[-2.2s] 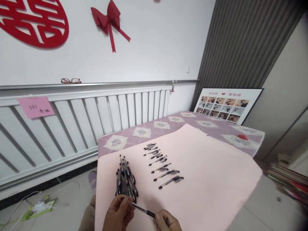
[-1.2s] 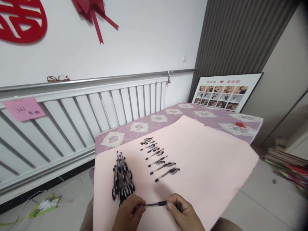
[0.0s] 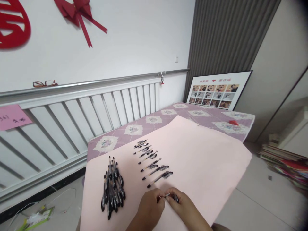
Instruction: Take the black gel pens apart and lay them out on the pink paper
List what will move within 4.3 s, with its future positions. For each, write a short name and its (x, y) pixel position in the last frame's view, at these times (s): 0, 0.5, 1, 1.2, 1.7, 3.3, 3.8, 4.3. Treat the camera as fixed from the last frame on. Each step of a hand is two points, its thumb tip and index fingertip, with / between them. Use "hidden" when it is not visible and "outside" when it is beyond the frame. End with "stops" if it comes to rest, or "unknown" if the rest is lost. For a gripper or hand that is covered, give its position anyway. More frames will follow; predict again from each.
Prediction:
black gel pen: (160, 198) (163, 192) (163, 190) (163, 190) (163, 189) (154, 190) stops
clear pen cap with black clip: (176, 198) (175, 184) (176, 182) (175, 182) (170, 189) (165, 186) stops
left hand: (162, 197)/(165, 200) (164, 190)/(165, 192) (164, 189)/(166, 190) stops
right hand: (167, 196)/(166, 195) (176, 183)/(170, 177) (176, 187)/(168, 180) (177, 188)/(168, 180) (176, 191)/(168, 187) (136, 190)/(134, 190) (117, 175)/(119, 174) (116, 188)/(115, 190)

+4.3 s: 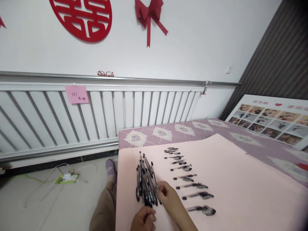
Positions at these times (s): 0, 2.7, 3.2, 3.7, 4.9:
black gel pen: (156, 182) (150, 222) (147, 218) (151, 221) (162, 224)
left hand: (154, 211)/(154, 211) (145, 198)/(147, 200) (140, 196)/(142, 195) (146, 204)/(145, 203) (160, 215)/(154, 211)

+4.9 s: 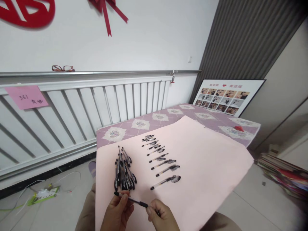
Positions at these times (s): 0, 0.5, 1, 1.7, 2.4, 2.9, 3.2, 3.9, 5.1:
black gel pen: (132, 200) (141, 202) (167, 203) (180, 189) (180, 190) (179, 190) (179, 190) (178, 189) (169, 191)
clear pen cap with black clip: (158, 212) (169, 210) (190, 200) (194, 185) (192, 184) (190, 186) (187, 191) (185, 191) (182, 189)
left hand: (130, 194)/(126, 192) (139, 198)/(135, 196) (168, 209)/(168, 199) (179, 191)/(182, 188) (176, 190)/(179, 188) (177, 191)/(179, 189) (176, 191)/(179, 189) (176, 191)/(178, 189) (136, 201)/(142, 200)
right hand: (146, 205)/(151, 217) (158, 205)/(161, 209) (181, 197)/(181, 197) (193, 184)/(189, 179) (194, 185)/(190, 175) (196, 188)/(190, 183) (192, 191)/(185, 185) (191, 191)/(185, 187) (162, 187)/(158, 184)

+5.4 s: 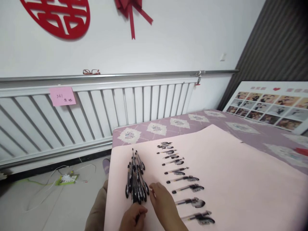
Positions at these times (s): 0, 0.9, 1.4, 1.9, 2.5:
black gel pen: hidden (146, 189) (142, 224) (147, 228) (148, 224)
right hand: (153, 190)/(150, 190) (152, 204)/(150, 205) unknown

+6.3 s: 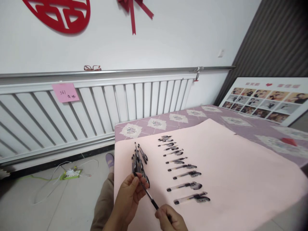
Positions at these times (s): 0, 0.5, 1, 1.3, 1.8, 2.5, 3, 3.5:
black gel pen: (147, 192) (149, 191) (152, 191) (153, 193) (150, 190) (145, 188) (154, 198) (167, 207)
clear pen cap with black clip: hidden hidden hidden (181, 214) (181, 218) (183, 214) (187, 219) hidden
thin gel pen refill: hidden hidden hidden hidden (167, 203) (166, 201) (174, 215) hidden
left hand: (138, 176)/(140, 176) (140, 177)/(141, 179) (142, 180)/(142, 180) (142, 180)/(142, 180) (159, 193)/(156, 193) (155, 188)/(152, 189) (165, 201)/(162, 202) (183, 215)/(177, 214)

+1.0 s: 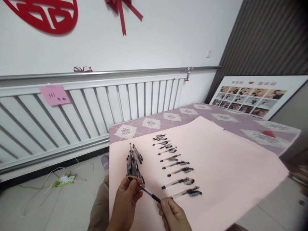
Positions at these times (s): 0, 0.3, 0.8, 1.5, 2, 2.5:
black gel pen: (145, 190) (146, 191) (143, 188) (138, 187) (148, 196) (161, 204)
clear pen cap with black clip: hidden (172, 209) (173, 212) (174, 208) (179, 213) hidden
thin gel pen refill: hidden hidden (159, 200) (158, 198) (166, 211) hidden
left hand: (135, 180)/(136, 179) (135, 179)/(136, 180) (152, 191)/(150, 191) (148, 186)/(145, 188) (158, 198)/(156, 200) (176, 210)/(171, 210)
right hand: (161, 198)/(160, 209) (161, 201)/(161, 206) (161, 204)/(161, 207) (165, 200)/(166, 193) (170, 206)/(166, 198) (178, 221)/(171, 212)

